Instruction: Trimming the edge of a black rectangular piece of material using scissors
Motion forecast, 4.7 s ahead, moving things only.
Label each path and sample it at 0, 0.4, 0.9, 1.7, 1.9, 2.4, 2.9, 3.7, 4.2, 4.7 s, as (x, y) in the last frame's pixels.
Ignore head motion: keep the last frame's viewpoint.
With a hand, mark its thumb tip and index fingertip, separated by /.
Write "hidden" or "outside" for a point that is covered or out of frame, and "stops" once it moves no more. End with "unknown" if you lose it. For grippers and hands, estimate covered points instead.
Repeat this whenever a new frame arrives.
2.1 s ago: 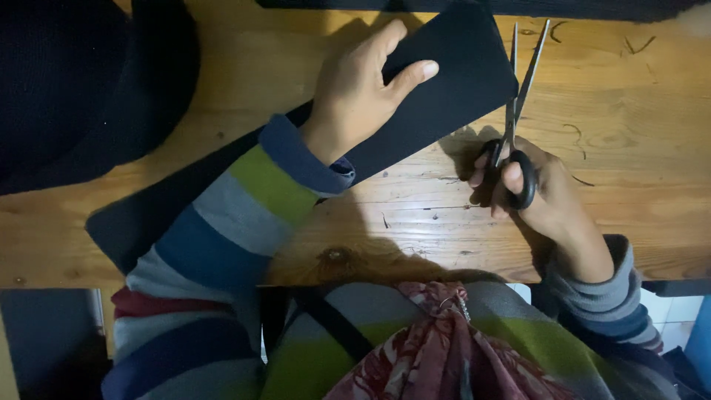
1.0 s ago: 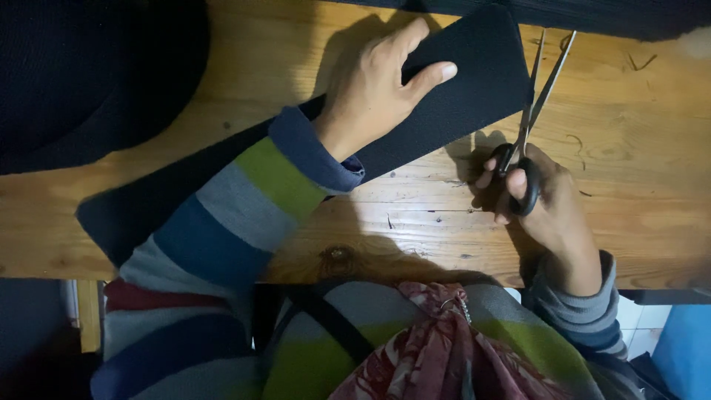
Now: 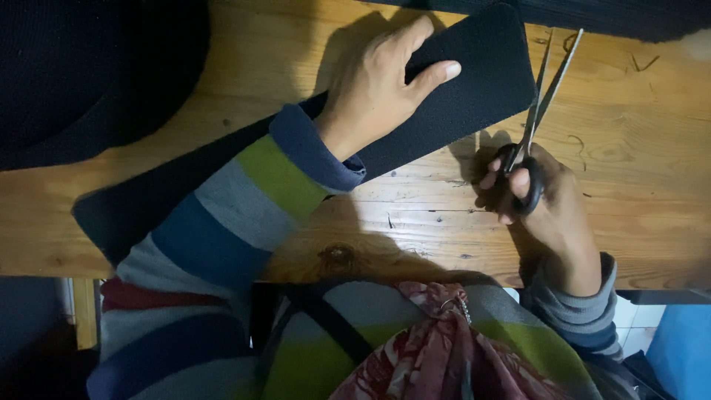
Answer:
left hand: (453, 66)/(439, 35) (454, 66)/(445, 30) (455, 65)/(440, 34) (455, 64)/(440, 38) (455, 66)/(436, 39) (456, 65)/(444, 30) (456, 64)/(442, 34) (455, 66)/(438, 38) (455, 65)/(445, 24) (457, 62)/(431, 52)
right hand: (519, 175)/(498, 166) (511, 172)/(496, 168) (510, 171)/(496, 168) (509, 172)/(499, 171) (510, 171)/(501, 171) (506, 170)/(501, 173) (507, 172)/(501, 170) (504, 171)/(504, 169) (504, 163)/(515, 174) (526, 185)/(505, 170)

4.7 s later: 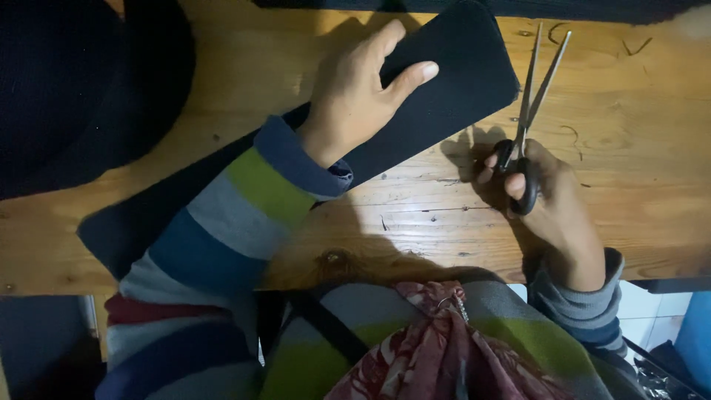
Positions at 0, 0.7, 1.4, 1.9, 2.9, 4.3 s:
black-handled scissors: (522, 133) (504, 138) (508, 130) (507, 133) (509, 130) (510, 127)
left hand: (432, 64)/(407, 56) (431, 66)/(418, 36) (432, 66)/(423, 24) (431, 66)/(424, 26) (434, 67)/(426, 26) (433, 71)/(421, 38)
right hand: (511, 181)/(495, 166) (493, 177)/(474, 172) (480, 169)/(487, 169) (477, 167)/(493, 170) (479, 171)/(492, 168) (480, 166)/(494, 163)

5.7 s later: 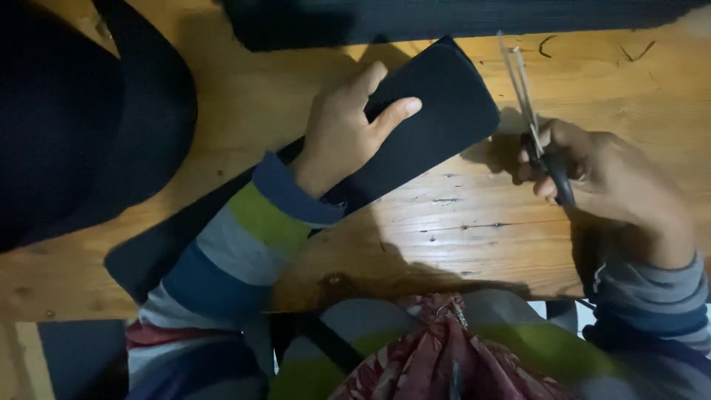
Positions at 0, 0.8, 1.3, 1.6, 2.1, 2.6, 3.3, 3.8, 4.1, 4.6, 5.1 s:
black-handled scissors: (534, 136) (510, 146) (508, 146) (506, 146) (505, 146) (507, 146) (505, 142) (504, 141) (505, 140) (541, 132) (512, 131)
long black rectangular piece of material: (313, 183) (324, 174) (326, 174) (328, 175) (328, 174) (328, 173) (329, 175) (328, 175) (328, 173) (330, 176) (320, 181)
left hand: (413, 104)/(384, 82) (412, 100)/(386, 100) (414, 100)/(383, 103) (414, 101)/(388, 101) (414, 100)/(377, 107) (414, 98)/(380, 104) (416, 102)/(391, 95) (415, 100)/(393, 96) (416, 102)/(387, 98) (421, 105)/(399, 96) (421, 109)/(390, 96)
right hand: (541, 185)/(532, 158) (524, 201)/(529, 161) (520, 197)/(525, 164) (517, 197)/(523, 175) (513, 204)/(525, 161) (511, 203)/(528, 174) (499, 201)/(525, 165) (504, 192)/(526, 163) (501, 192)/(527, 168) (533, 173)/(535, 152) (512, 193)/(526, 152)

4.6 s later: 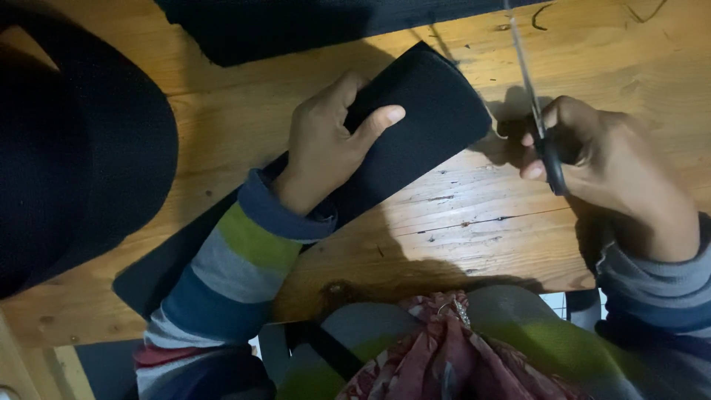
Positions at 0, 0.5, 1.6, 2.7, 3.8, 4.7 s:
black-handled scissors: (539, 120) (507, 122) (498, 119) (495, 127) stops
right hand: (532, 166)/(534, 143) (511, 188)/(525, 143) (508, 175)/(528, 150) (496, 183)/(521, 166) (497, 178)/(521, 162) (497, 177)/(521, 159)

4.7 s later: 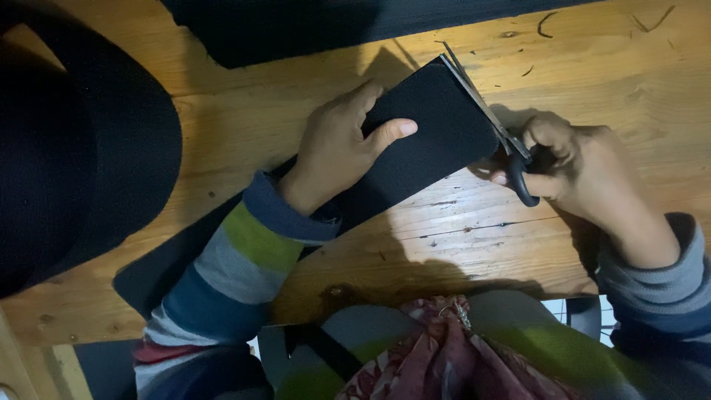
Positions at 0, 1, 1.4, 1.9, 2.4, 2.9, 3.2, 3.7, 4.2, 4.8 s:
left hand: (412, 123)/(389, 111) (419, 130)/(380, 125) (419, 130)/(378, 124) (421, 132)/(385, 124) (422, 134)/(380, 127) (424, 136)/(386, 125) (428, 139)/(387, 132) (427, 139)/(387, 131) (428, 142)/(396, 127) (428, 141)/(392, 132)

